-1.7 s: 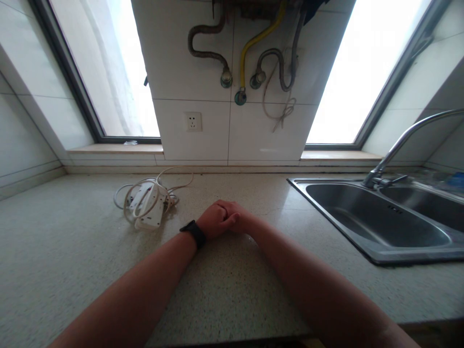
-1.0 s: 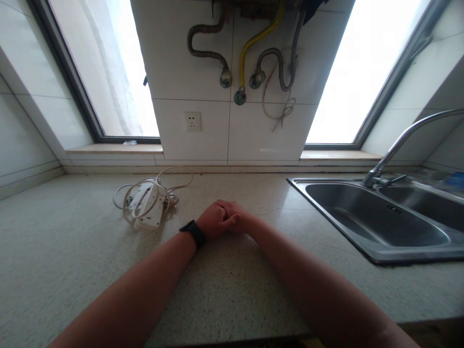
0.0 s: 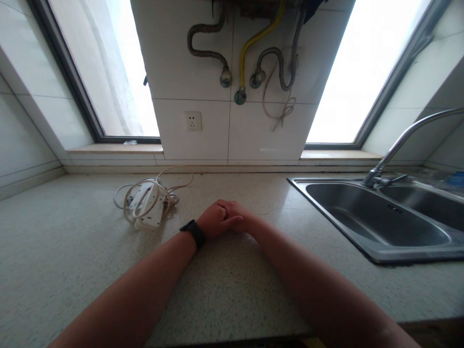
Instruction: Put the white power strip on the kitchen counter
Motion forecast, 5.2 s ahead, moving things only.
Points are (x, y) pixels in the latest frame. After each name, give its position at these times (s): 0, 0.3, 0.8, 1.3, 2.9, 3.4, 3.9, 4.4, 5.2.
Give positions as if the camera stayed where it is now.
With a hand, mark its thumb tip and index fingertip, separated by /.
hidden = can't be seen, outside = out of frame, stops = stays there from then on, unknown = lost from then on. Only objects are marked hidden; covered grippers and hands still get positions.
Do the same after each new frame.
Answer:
left hand: (242, 219)/(227, 227) (240, 215)/(229, 225) (238, 212)/(231, 222) (244, 231)/(227, 226) unknown

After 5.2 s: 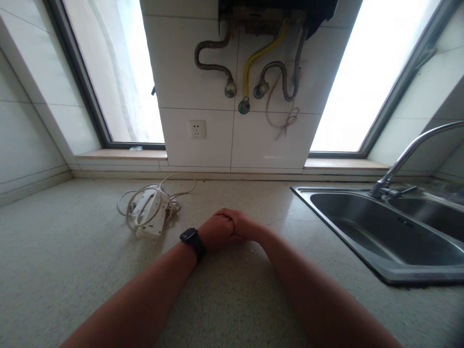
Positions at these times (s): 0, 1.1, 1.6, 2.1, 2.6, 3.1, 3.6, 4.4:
left hand: (243, 241)/(236, 228) (245, 243)/(238, 226) (249, 248)/(238, 224) (250, 248)/(238, 223) (243, 237)/(244, 228) (251, 240)/(238, 224) (246, 235)/(241, 227) (249, 245)/(242, 229)
right hand: (224, 235)/(213, 216) (226, 226)/(214, 215) (225, 226)/(216, 216) (224, 225)/(218, 217) (228, 232)/(218, 221) (226, 224)/(220, 218) stops

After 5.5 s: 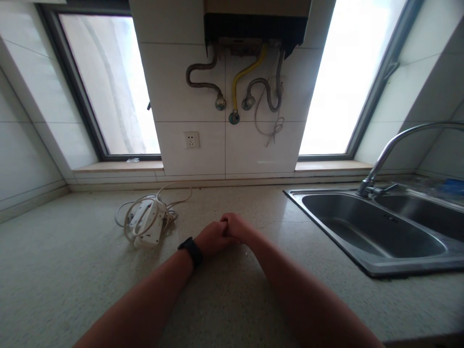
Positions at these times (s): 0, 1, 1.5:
left hand: (239, 242)/(234, 236) (242, 254)/(240, 216) (237, 237)/(233, 215)
right hand: (223, 231)/(221, 227) (224, 218)/(222, 209) (222, 218)/(221, 208)

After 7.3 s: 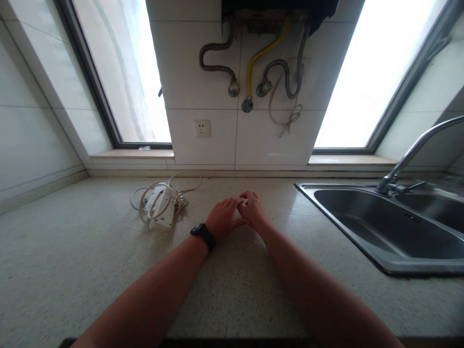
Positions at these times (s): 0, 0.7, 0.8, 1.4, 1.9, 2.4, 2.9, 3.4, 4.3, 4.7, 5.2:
left hand: (249, 220)/(244, 203) (250, 226)/(241, 223) (251, 227)/(240, 224) (253, 230)/(236, 227) (253, 237)/(241, 221) (249, 235)/(253, 219) (250, 233)/(233, 228) (251, 227)/(233, 225) (231, 205)/(235, 209) (238, 221)/(244, 212) (242, 223)/(247, 213)
right hand: (239, 203)/(240, 198) (238, 215)/(231, 201) (238, 215)/(231, 201) (236, 213)/(234, 201) (234, 215)/(232, 206) (233, 233)/(229, 212) (234, 218)/(232, 207) (237, 210)/(235, 205) (240, 200)/(241, 190) (229, 206)/(223, 203) (232, 203)/(230, 206)

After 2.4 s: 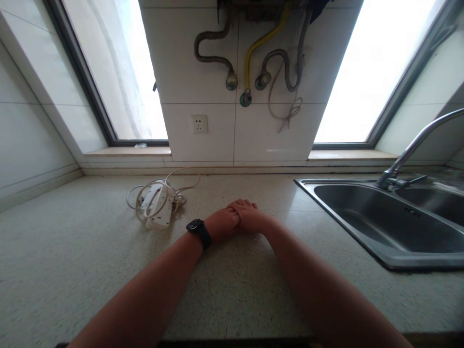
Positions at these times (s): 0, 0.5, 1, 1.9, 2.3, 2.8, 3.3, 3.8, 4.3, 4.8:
left hand: (248, 232)/(252, 216) (250, 231)/(232, 226) (251, 225)/(232, 223) (230, 202)/(234, 206) (237, 219)/(244, 209) (241, 220)/(246, 210) (242, 221)/(249, 211) (238, 208)/(245, 202) (227, 194)/(235, 196) (224, 192)/(231, 196)
right hand: (232, 230)/(229, 210) (233, 215)/(231, 204) (236, 207)/(234, 202) (239, 197)/(240, 186) (228, 204)/(222, 200) (231, 200)/(229, 203) (232, 203)/(232, 206) (235, 196)/(232, 199) (234, 196)/(235, 193) (230, 200)/(231, 195)

